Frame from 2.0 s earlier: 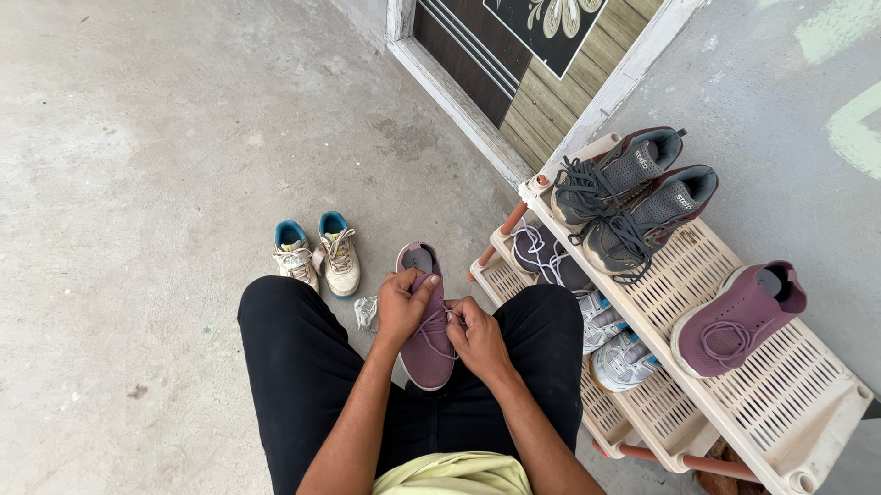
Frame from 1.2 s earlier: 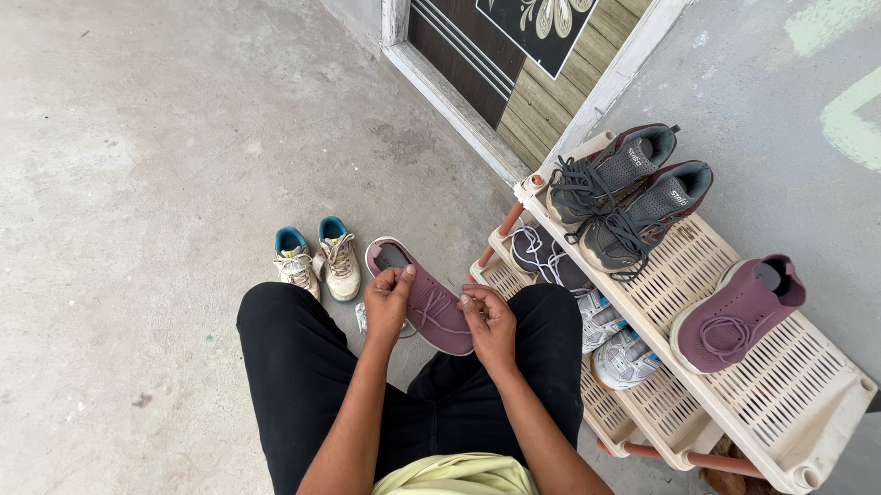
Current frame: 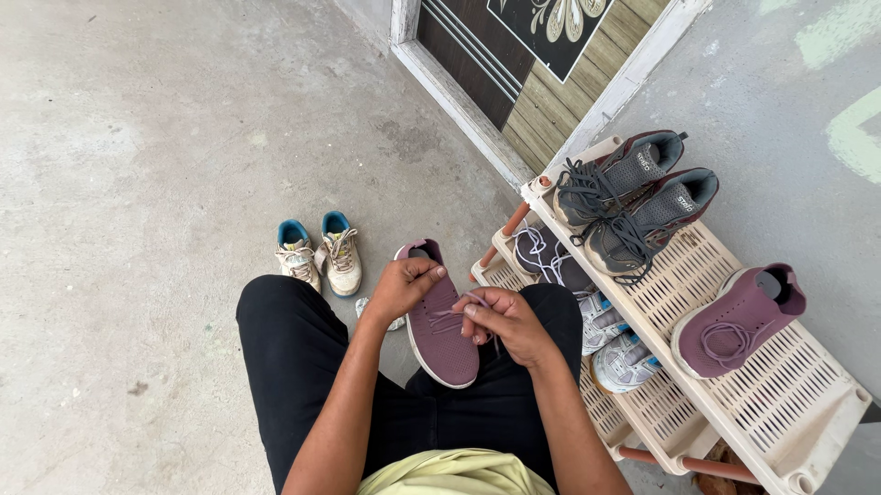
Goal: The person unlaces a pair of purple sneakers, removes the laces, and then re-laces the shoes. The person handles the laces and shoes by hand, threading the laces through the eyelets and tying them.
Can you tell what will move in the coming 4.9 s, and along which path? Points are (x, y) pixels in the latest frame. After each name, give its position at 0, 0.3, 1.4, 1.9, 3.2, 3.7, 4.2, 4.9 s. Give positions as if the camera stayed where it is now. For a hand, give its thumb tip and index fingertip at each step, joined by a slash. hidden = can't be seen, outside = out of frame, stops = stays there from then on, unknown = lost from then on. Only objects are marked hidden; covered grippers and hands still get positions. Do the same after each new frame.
purple knit sneaker: (436, 319) (428, 330) (420, 328) (417, 297) (422, 302) (433, 298) (440, 289) (443, 283)
purple shoelace: (452, 315) (423, 287) (426, 310) (427, 291) (431, 296) (444, 298) (451, 293) (455, 292)
left hand: (445, 271)/(441, 276) (435, 265)/(433, 280) (433, 272)/(424, 282) (414, 249)/(404, 264) (410, 248)/(417, 259) (420, 254)/(427, 261) (429, 262)/(436, 277) (438, 268)/(446, 276)
right hand: (471, 305)/(459, 308) (452, 222)/(449, 206) (438, 321)/(443, 314) (449, 302)/(456, 295) (467, 290)/(464, 292) (457, 289)/(460, 282) (475, 282)/(474, 281) (467, 281)/(470, 279)

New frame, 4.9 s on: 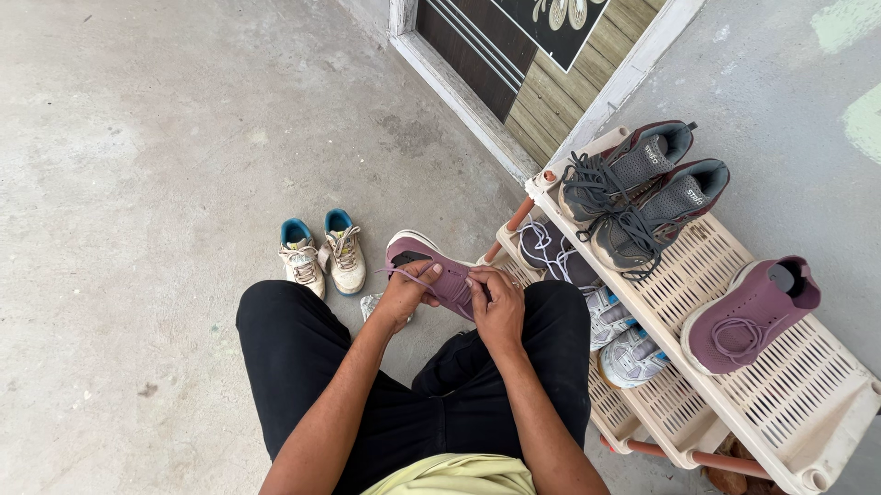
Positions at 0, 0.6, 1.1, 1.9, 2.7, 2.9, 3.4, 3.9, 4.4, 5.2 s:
purple knit sneaker: (445, 282) (448, 289) (447, 284) (449, 281) (449, 276) (451, 276) (446, 276) (435, 271) (425, 306) (419, 309)
purple shoelace: (457, 292) (461, 295) (461, 294) (461, 293) (463, 290) (464, 288) (454, 283) (449, 271) (431, 303) (424, 308)
left hand: (440, 267)/(448, 275) (453, 282)/(441, 287) (456, 279)/(451, 284) (455, 279)/(452, 288) (457, 279)/(456, 281) (455, 276)/(459, 283) (440, 269)/(444, 275) (417, 259)/(423, 264) (425, 275)/(424, 273) (419, 281)/(420, 276)
right hand: (469, 280)/(472, 277) (466, 285)/(468, 281) (475, 277)/(476, 274) (471, 281)/(474, 277) (476, 274)/(475, 274) (475, 273)/(476, 273) (458, 290)/(459, 287) (500, 265)/(503, 259) (433, 325)/(444, 287) (436, 313)/(434, 306)

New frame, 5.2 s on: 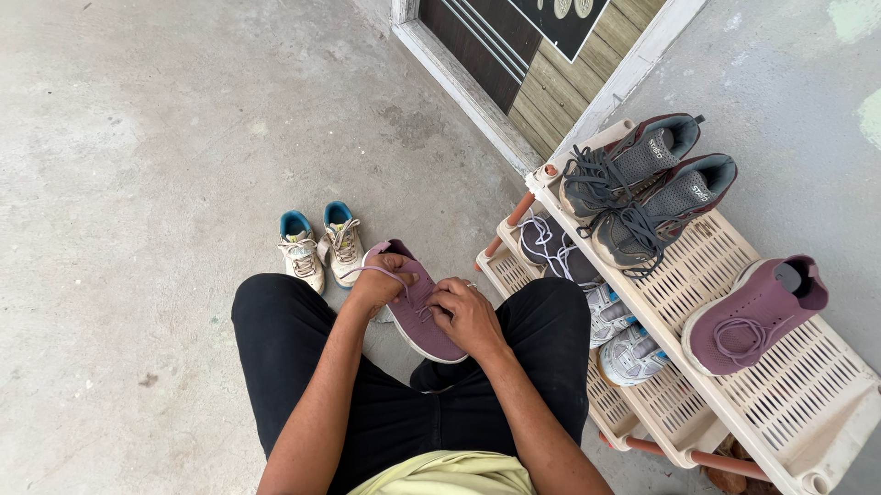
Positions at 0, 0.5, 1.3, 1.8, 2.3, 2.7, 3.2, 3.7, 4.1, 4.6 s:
purple knit sneaker: (417, 305) (422, 317) (416, 304) (415, 306) (420, 297) (415, 290) (406, 258) (424, 275) (430, 277) (434, 279)
purple shoelace: (421, 305) (425, 307) (415, 295) (418, 305) (429, 297) (423, 290) (419, 244) (448, 272) (460, 273) (455, 270)
left hand: (417, 277)/(418, 273) (416, 290)/(419, 275) (414, 285)/(412, 274) (417, 281)/(414, 272) (410, 262)/(407, 257) (420, 268)/(413, 260) (381, 242)/(380, 239) (419, 264)/(413, 257) (422, 261)/(419, 257) (426, 263)/(422, 262)
right hand: (433, 311)/(432, 303) (431, 309)/(434, 301) (428, 302)/(424, 295) (425, 315)/(424, 310) (458, 299)/(458, 291) (431, 304)/(435, 299) (516, 268)/(514, 266) (443, 292)/(445, 286) (492, 265)/(486, 258) (452, 282)/(457, 279)

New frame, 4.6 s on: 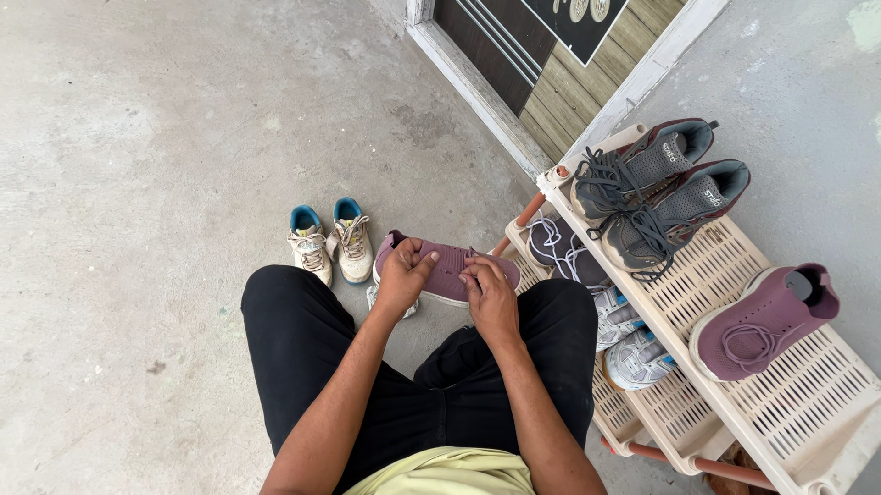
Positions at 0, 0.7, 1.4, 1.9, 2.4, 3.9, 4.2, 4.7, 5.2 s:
purple knit sneaker: (443, 272) (449, 281) (451, 276) (452, 279) (465, 281) (428, 277) (415, 280) (419, 313) (425, 325)
purple shoelace: (465, 264) (464, 268) (466, 265) (465, 267) (471, 270) (451, 280) (432, 298) (441, 307) (443, 288)
left hand: (436, 256)/(432, 255) (452, 275)/(447, 278) (453, 272)/(448, 271) (454, 280)/(451, 277) (464, 279)/(464, 282) (433, 260)/(416, 263) (428, 251)/(422, 247) (437, 254)/(429, 269) (432, 270)/(442, 279)
right hand: (461, 276)/(466, 273) (463, 279)/(469, 275) (467, 273)/(471, 272) (466, 287)/(466, 273) (478, 277)/(478, 272) (473, 275)/(495, 246) (437, 299)/(439, 284) (454, 298)/(450, 292) (482, 207)/(497, 192)

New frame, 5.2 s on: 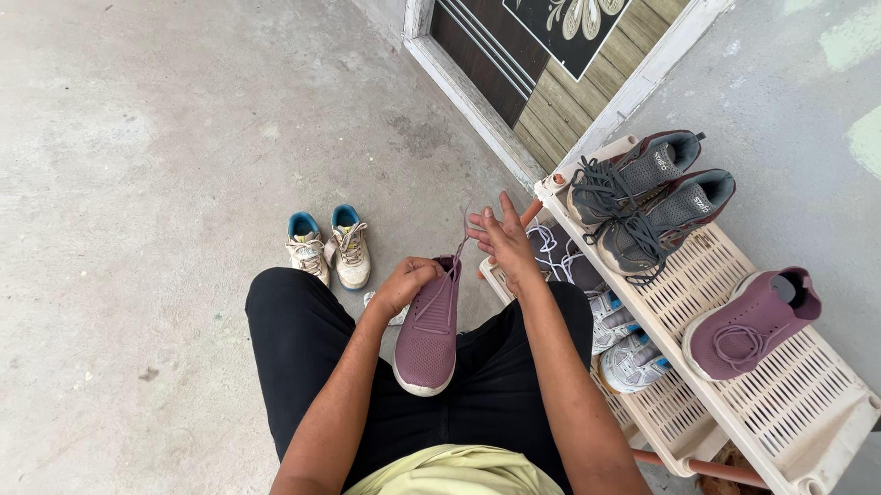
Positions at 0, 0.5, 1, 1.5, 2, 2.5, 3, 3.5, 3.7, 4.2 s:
purple knit sneaker: (428, 327) (428, 290) (427, 279) (418, 275) (417, 273) (415, 262) stops
purple shoelace: (446, 290) (437, 281) (439, 276) (431, 272) (433, 274) (433, 269) (425, 268) (452, 267) (450, 261) (447, 269)
left hand: (435, 273)/(445, 282) (425, 251)/(424, 258) (407, 235)/(413, 238) (414, 243)/(416, 247) (408, 239)/(411, 240) (392, 227)/(395, 229) (405, 234)/(407, 236) stops
right hand: (486, 211)/(499, 197) (438, 310)/(441, 297) (470, 285)/(469, 284) (432, 299)/(437, 296) (444, 292)/(450, 277) (472, 275)/(469, 275) (433, 287)/(437, 281) (477, 271)/(481, 264) (445, 286)/(449, 270) (457, 277)/(457, 274)

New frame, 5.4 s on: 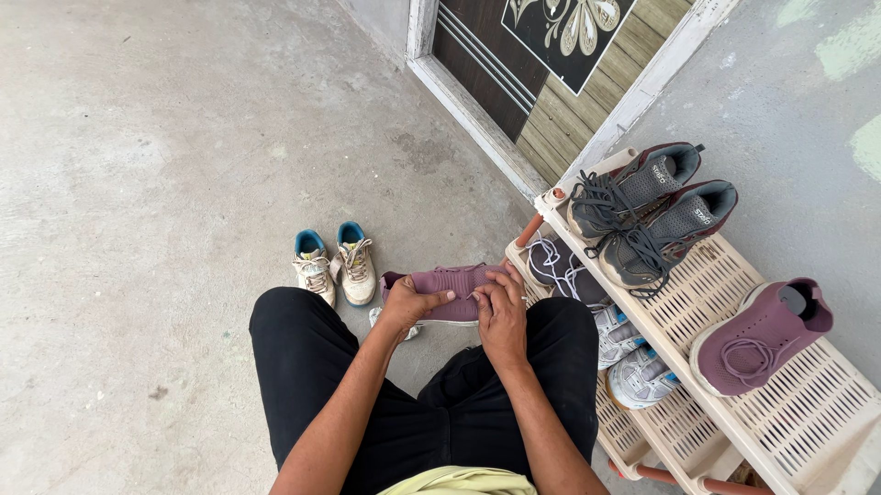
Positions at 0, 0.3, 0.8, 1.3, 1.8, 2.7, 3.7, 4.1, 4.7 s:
purple knit sneaker: (449, 294) (447, 292) (447, 290) (442, 289) (438, 287) (402, 290) (393, 284) (417, 290) (390, 285)
purple shoelace: (464, 285) (464, 283) (466, 288) (463, 286) (456, 277) (420, 280) (421, 287) (433, 282) (418, 299)
left hand: (452, 296)/(444, 286) (454, 298)/(444, 287) (451, 295)/(441, 282) (450, 293)/(435, 281) (436, 277)/(432, 274) (386, 256)/(386, 266) (380, 249)/(379, 245) (410, 260)/(410, 253) (383, 251)/(384, 247)
right hand: (475, 294)/(479, 292) (476, 292)/(480, 294) (479, 290)/(481, 291) (482, 289)/(485, 289) (458, 301)/(462, 291) (475, 297)/(474, 289) (449, 321)/(459, 324) (436, 310)/(447, 295) (438, 331)/(446, 326)

